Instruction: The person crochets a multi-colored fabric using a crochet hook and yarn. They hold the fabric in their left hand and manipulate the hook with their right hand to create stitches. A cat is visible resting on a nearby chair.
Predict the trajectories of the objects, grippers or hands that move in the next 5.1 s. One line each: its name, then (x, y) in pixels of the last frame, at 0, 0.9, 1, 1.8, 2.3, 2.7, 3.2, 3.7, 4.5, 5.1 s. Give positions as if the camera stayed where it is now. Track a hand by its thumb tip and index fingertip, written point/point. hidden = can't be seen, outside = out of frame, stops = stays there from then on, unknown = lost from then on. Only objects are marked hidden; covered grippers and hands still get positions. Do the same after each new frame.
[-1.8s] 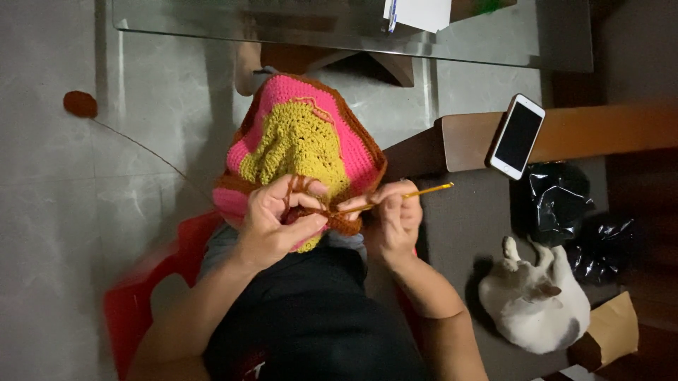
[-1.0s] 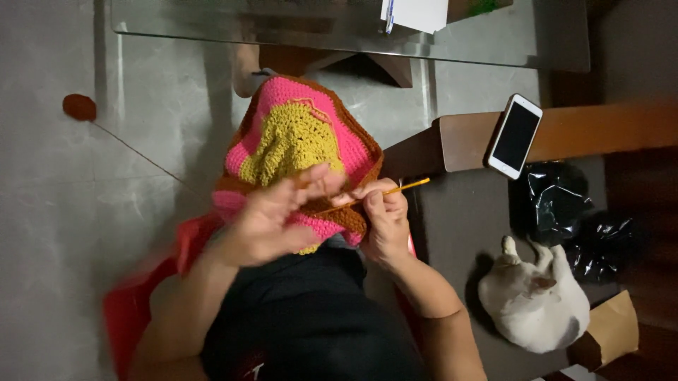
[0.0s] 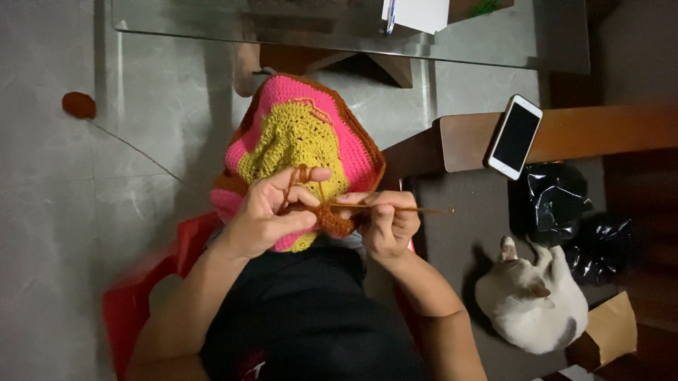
gold crochet hook: (390, 208) (371, 180) (371, 182) (363, 206) (360, 204) (373, 186) (366, 207) (380, 185) (374, 231) (378, 191)
left hand: (320, 223)/(325, 171) (325, 208)/(327, 179) (299, 192)/(304, 188) (337, 224)/(305, 148) (328, 225)/(305, 158) (327, 220)/(309, 163) (331, 224)/(320, 177) (319, 211)/(317, 184) (318, 213)/(309, 167) (326, 214)/(322, 185)
right hand: (391, 207)/(373, 204) (372, 172)/(359, 179) (375, 172)/(363, 179) (344, 204)/(341, 192) (353, 203)/(343, 194) (375, 181)/(359, 180) (353, 205)/(341, 190) (387, 175)/(367, 184) (369, 241)/(353, 224) (376, 187)/(362, 191)

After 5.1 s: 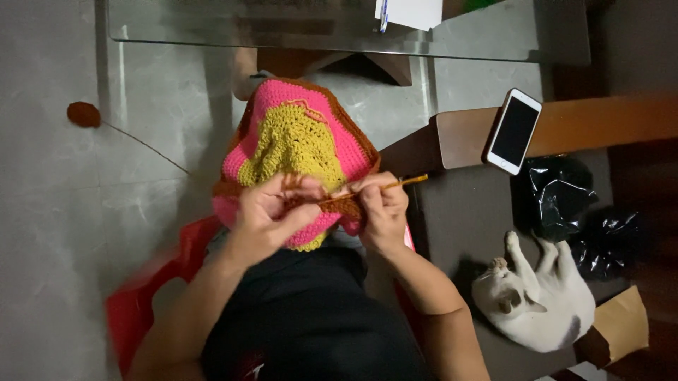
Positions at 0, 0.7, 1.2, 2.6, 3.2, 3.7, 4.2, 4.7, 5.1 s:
gold crochet hook: (373, 189) (373, 211) (373, 213) (378, 203) (369, 211) (340, 208) (378, 236) (384, 224) (382, 212)
left hand: (321, 213)/(316, 185) (331, 212)/(267, 138) (321, 217)/(268, 136) (321, 222)/(300, 154) (330, 223)/(316, 162) (325, 210)/(298, 150) (317, 224)/(313, 157) (310, 224)/(319, 170) (317, 231)/(326, 176)
right hand: (371, 185)/(357, 189) (362, 205)/(350, 199) (360, 213)/(343, 203) (374, 200)/(358, 201) (353, 202)/(344, 201) (334, 220)/(330, 215) (376, 243)/(361, 227) (393, 227)/(378, 225) (388, 211)/(376, 213)

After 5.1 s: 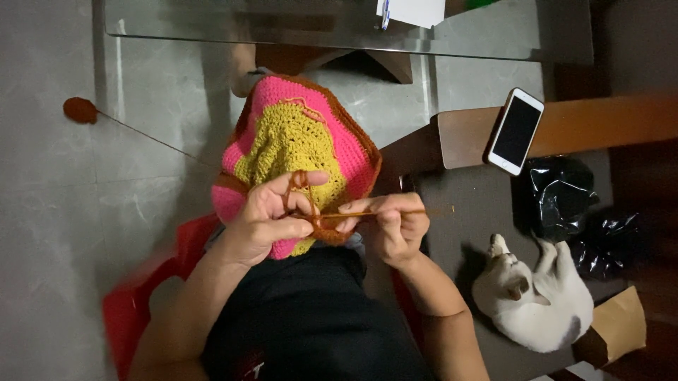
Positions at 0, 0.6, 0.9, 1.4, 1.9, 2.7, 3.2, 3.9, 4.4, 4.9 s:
gold crochet hook: (383, 213) (377, 200) (355, 213) (367, 190) (375, 198) (384, 221) (379, 194) (357, 228) (380, 235) (375, 226)
left hand: (317, 232)/(326, 176) (323, 223)/(307, 161) (316, 228)/(299, 164) (318, 218)/(310, 166) (309, 215)/(313, 187) (313, 223)/(311, 199) (287, 192)/(288, 195) (323, 213)/(321, 202) (322, 222)/(292, 147) (327, 224)/(298, 148)
right hand: (389, 212)/(377, 214) (383, 199)/(369, 198) (345, 219)/(343, 217) (380, 181)/(365, 185) (378, 193)/(360, 199) (398, 229)/(374, 224) (381, 185)/(367, 194) (345, 230)/(338, 212) (379, 240)/(369, 232) (369, 227)/(357, 218)

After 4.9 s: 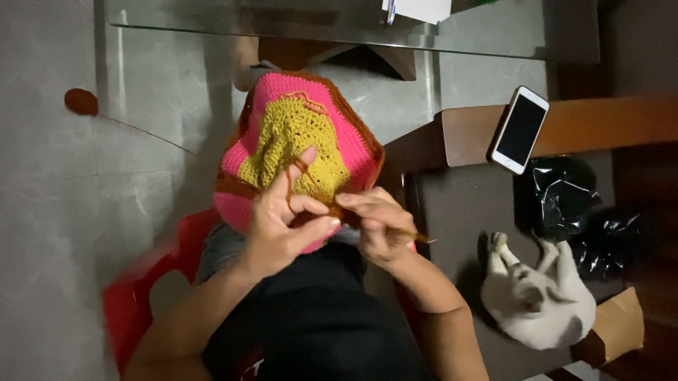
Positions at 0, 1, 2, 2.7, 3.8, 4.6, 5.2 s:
gold crochet hook: (379, 223) (367, 230) (379, 202) (381, 192) (388, 215) (361, 202) (373, 191)
left hand: (332, 220)/(303, 143) (331, 217)/(310, 138) (341, 228)/(329, 171) (322, 218)/(319, 167) (320, 220)/(319, 190) (344, 214)/(338, 176) (298, 211)/(283, 220)
right hand: (373, 223)/(361, 215) (350, 240)/(343, 217) (377, 199)/(364, 197) (393, 187)/(373, 188) (404, 216)/(387, 216) (355, 193)/(348, 199) (379, 181)/(363, 188)

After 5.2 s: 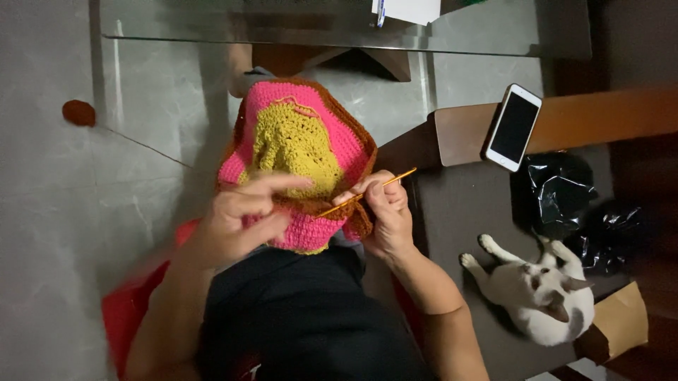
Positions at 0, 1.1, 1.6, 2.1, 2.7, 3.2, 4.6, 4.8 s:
gold crochet hook: (368, 192) (384, 224) (374, 212) (357, 224) (384, 225) (363, 190) (375, 187) (372, 191)
left hand: (292, 213)/(277, 223) (320, 218)/(296, 139) (335, 223)/(321, 162) (328, 219)/(307, 148) (304, 235)/(322, 180) (334, 219)/(321, 158) (328, 206)/(288, 120) (319, 211)/(281, 131)
right hand: (374, 181)/(358, 189) (388, 227)/(367, 216) (374, 214)/(357, 205) (341, 228)/(339, 213) (399, 226)/(376, 228) (366, 181)/(356, 189) (377, 182)/(364, 183) (370, 188)/(359, 192)

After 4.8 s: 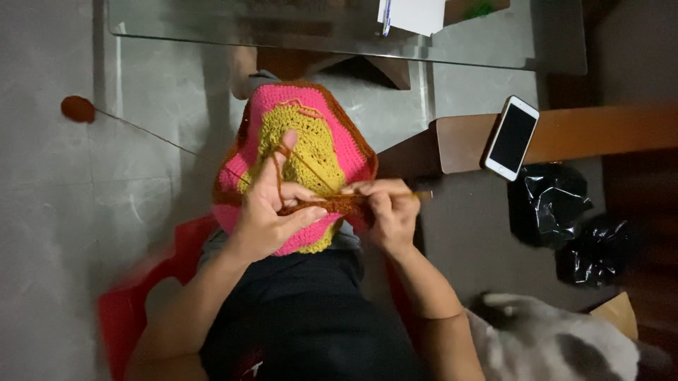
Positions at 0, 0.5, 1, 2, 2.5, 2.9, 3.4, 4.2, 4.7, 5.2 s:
gold crochet hook: (376, 196) (378, 185) (387, 199) (392, 221) (376, 220) (352, 229) (387, 236) (384, 194) (383, 214) (381, 228)
left hand: (324, 214)/(290, 134) (328, 214)/(305, 138) (327, 216)/(316, 150) (324, 219)/(323, 174) (338, 212)/(326, 164) (330, 212)/(313, 156) (326, 219)/(322, 172) (291, 183)/(287, 179) (345, 213)/(295, 132) (338, 220)/(296, 126)
right hand: (375, 193)/(363, 196) (394, 179)/(377, 183) (402, 198)/(385, 200) (407, 226)/(386, 224) (377, 224)/(365, 218) (341, 223)/(338, 218) (388, 246)/(372, 233) (395, 184)/(380, 191) (384, 211)/(372, 206) (369, 235)/(354, 215)

